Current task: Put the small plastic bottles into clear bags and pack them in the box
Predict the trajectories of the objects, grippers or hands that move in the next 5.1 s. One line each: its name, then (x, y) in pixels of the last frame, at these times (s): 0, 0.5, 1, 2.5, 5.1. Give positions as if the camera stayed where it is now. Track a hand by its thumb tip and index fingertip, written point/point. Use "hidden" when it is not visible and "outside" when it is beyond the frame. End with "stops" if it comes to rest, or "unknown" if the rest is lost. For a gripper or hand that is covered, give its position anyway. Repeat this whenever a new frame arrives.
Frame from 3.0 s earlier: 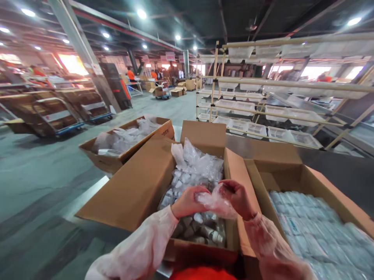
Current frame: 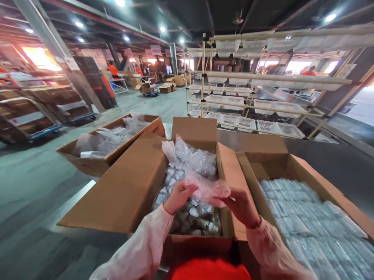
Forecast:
clear bubble-wrap bag: (207, 189) (210, 181) (207, 201) (264, 184) hidden
small plastic bottle with white cap: (207, 187) (208, 178) (205, 198) (264, 184) hidden
right hand: (216, 193)/(215, 197) (215, 198)/(214, 196) (215, 209)/(212, 194) (258, 178)/(262, 179) unknown

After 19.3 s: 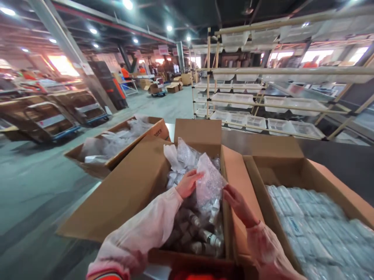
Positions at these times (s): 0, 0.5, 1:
clear bubble-wrap bag: (209, 180) (216, 179) (252, 185)
small plastic bottle with white cap: (214, 212) (214, 212) (204, 202)
left hand: (204, 174)/(202, 178) (213, 187)/(216, 192) (213, 197)/(210, 198)
right hand: (225, 192)/(222, 189) (233, 201)/(234, 199) (265, 202)/(263, 200)

